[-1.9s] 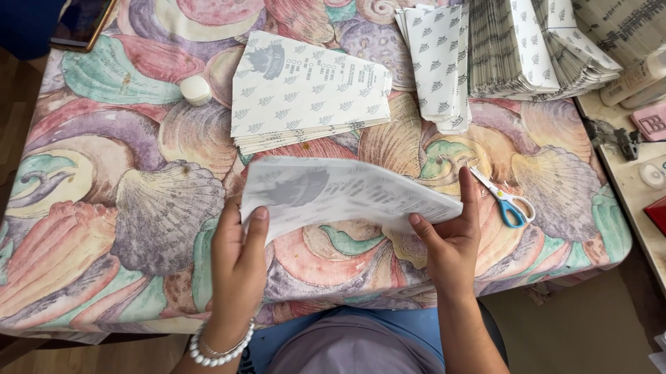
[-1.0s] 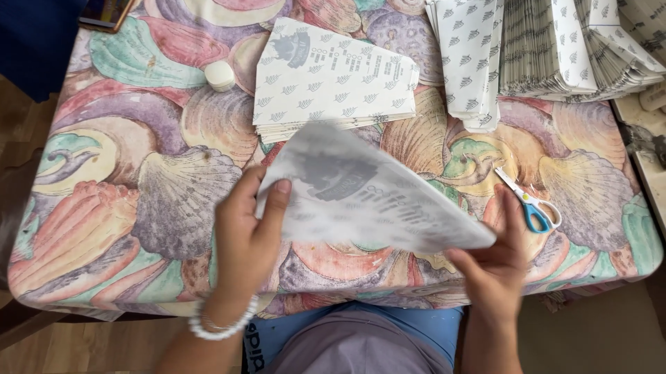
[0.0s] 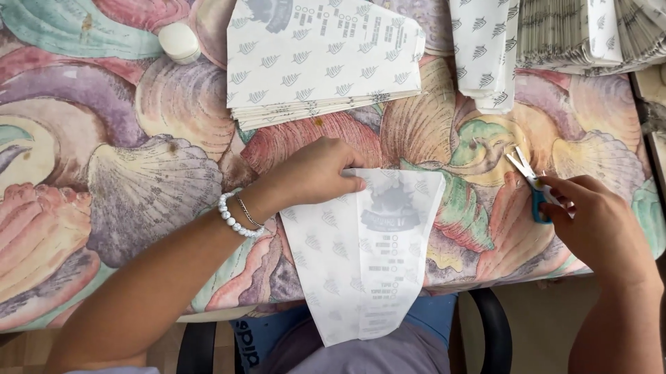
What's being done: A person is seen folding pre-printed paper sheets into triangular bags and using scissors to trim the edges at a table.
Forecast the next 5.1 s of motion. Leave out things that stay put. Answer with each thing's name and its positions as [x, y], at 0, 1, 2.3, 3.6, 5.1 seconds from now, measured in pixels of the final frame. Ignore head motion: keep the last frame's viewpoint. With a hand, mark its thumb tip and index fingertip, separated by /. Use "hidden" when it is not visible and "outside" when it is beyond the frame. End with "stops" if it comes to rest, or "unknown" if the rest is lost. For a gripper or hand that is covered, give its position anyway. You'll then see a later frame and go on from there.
white printed paper sheet: [362, 247] [364, 251] [369, 248] [372, 248] [388, 190]
blue and white scissors: [536, 184] [426, 167] [415, 165] [487, 140] [536, 178]
left hand: [363, 186]/[350, 194] [373, 187]/[368, 180] [374, 185]/[374, 124] [377, 187]/[381, 151] [282, 206]/[293, 193]
right hand: [553, 207]/[541, 181] [451, 181]/[423, 156] [437, 169]/[413, 156] [498, 149]/[496, 131] [462, 209]/[551, 171]

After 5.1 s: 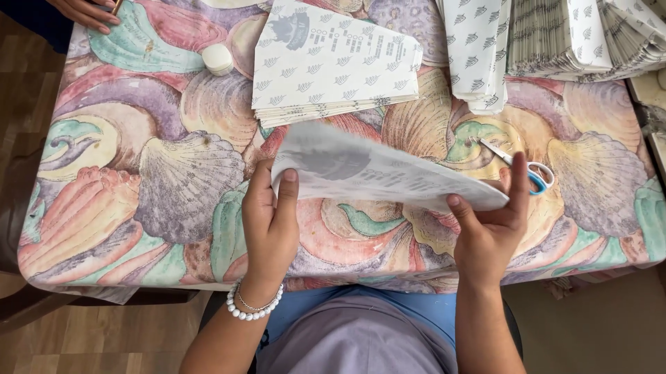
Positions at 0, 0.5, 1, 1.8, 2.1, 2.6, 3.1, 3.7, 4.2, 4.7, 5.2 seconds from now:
white printed paper sheet: [380, 172] [378, 173] [379, 167] [380, 167] [381, 168] [381, 177] [379, 168] [382, 171] [387, 166] [378, 151] [377, 165]
left hand: [286, 177]/[297, 169] [285, 173]/[295, 171] [289, 179]/[298, 174] [295, 176]/[299, 180] [295, 177]/[300, 180] [301, 182]/[292, 177] [283, 170]/[297, 175] [299, 174]/[291, 158] [304, 171]/[304, 171] [288, 166]/[291, 161] [296, 173]/[300, 172]
right hand: [453, 196]/[533, 159] [454, 207]/[554, 164] [437, 194]/[490, 155] [441, 189]/[490, 148] [445, 187]/[489, 149] [452, 189]/[485, 155] [450, 194]/[490, 153] [446, 189]/[479, 164] [445, 187]/[477, 164] [455, 178]/[493, 135] [479, 154]/[505, 127]

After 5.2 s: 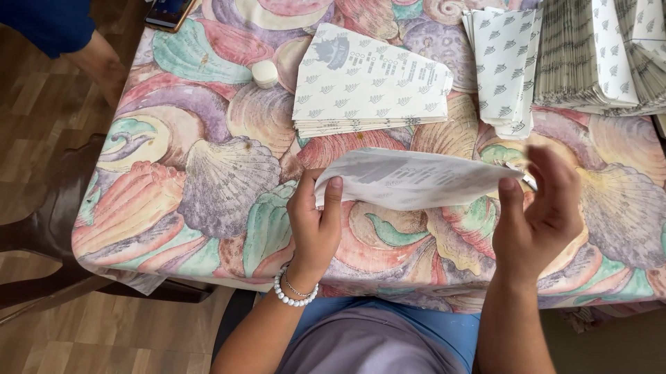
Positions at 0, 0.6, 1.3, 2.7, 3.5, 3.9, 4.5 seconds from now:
white printed paper sheet: [411, 179] [404, 188] [396, 222] [393, 217] [389, 218] [391, 220] [399, 225]
left hand: [336, 180]/[337, 181] [340, 187]/[340, 190] [344, 171]/[347, 168] [332, 161]/[335, 168] [341, 164]/[331, 176] [340, 161]/[332, 174] [347, 181]/[375, 168]
right hand: [509, 175]/[535, 152] [465, 155]/[464, 159] [401, 166]/[398, 163] [399, 171]/[393, 169] [393, 180]/[382, 175] [397, 180]/[379, 176] [396, 184]/[385, 179]

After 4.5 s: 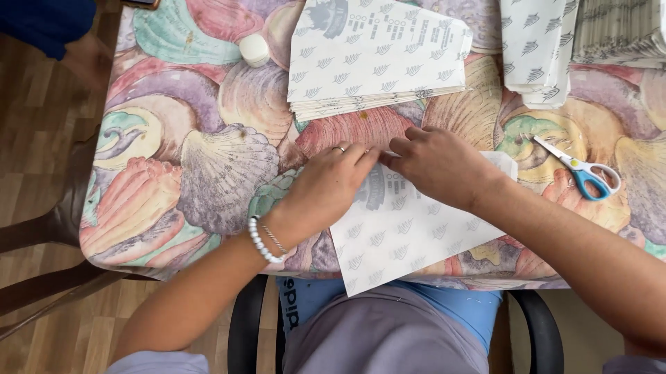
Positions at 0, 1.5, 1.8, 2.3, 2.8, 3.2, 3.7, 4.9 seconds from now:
left hand: [349, 166]/[379, 150] [359, 179]/[389, 152] [361, 179]/[390, 154] [348, 171]/[378, 155] [418, 179]/[435, 152] [416, 184]/[438, 153] [420, 186]/[442, 159] [432, 175]/[444, 167]
right hand: [404, 166]/[392, 160] [485, 176]/[451, 159] [484, 176]/[435, 157] [482, 173]/[438, 160] [477, 171]/[453, 163] [483, 169]/[484, 170] [492, 167]/[497, 171] [529, 178]/[468, 157]

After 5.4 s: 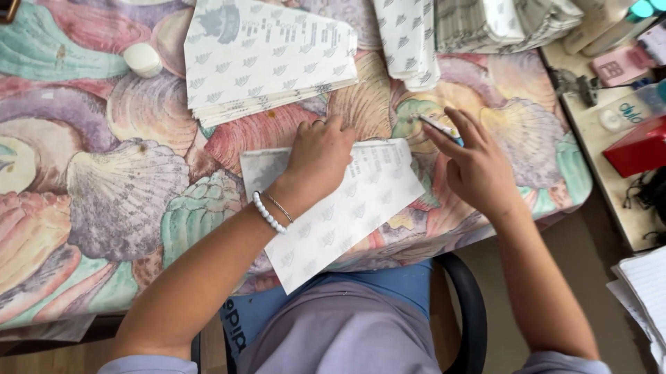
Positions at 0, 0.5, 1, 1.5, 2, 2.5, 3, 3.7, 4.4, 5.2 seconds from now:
white printed paper sheet: [328, 203] [349, 206] [359, 162] [331, 188] [328, 207] [350, 235] [346, 182] [361, 150] [340, 162] [341, 161]
left hand: [344, 156]/[345, 143] [342, 148]/[344, 146] [304, 124]/[316, 106] [256, 209]/[285, 209] [240, 196]/[273, 192] [177, 340]/[153, 167] [274, 179]/[283, 171] [247, 166]/[254, 165] [241, 178]/[243, 161] [239, 175]/[242, 160]
right hand: [458, 157]/[423, 129] [448, 162]/[471, 122] [365, 207]/[400, 146] [363, 197]/[373, 177] [354, 211]/[391, 157] [397, 217]/[382, 139] [323, 144]/[290, 108] [409, 158]/[424, 108] [386, 172]/[405, 116] [391, 173]/[411, 115]

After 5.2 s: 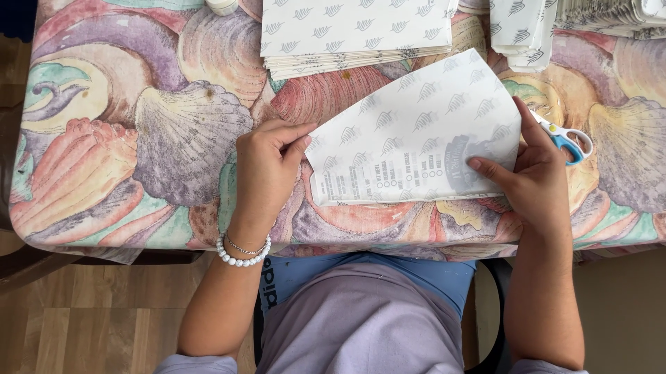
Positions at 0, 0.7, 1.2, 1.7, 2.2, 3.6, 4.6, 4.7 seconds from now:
white printed paper sheet: [421, 140] [414, 155] [416, 176] [414, 183] [414, 181] [419, 178] [409, 172] [409, 174]
left hand: [308, 137]/[314, 122] [307, 138]/[319, 135] [320, 206]/[333, 201] [315, 207]/[328, 203] [320, 209]/[334, 205] [324, 209]/[325, 211] [321, 202]/[322, 206] [317, 205]/[321, 208]
right hand: [474, 163]/[514, 99] [350, 248]/[353, 220] [346, 248]/[350, 217] [373, 220]/[369, 215] [398, 207]/[396, 210] [478, 213]/[463, 206] [474, 150]/[484, 135] [467, 147]/[489, 121]

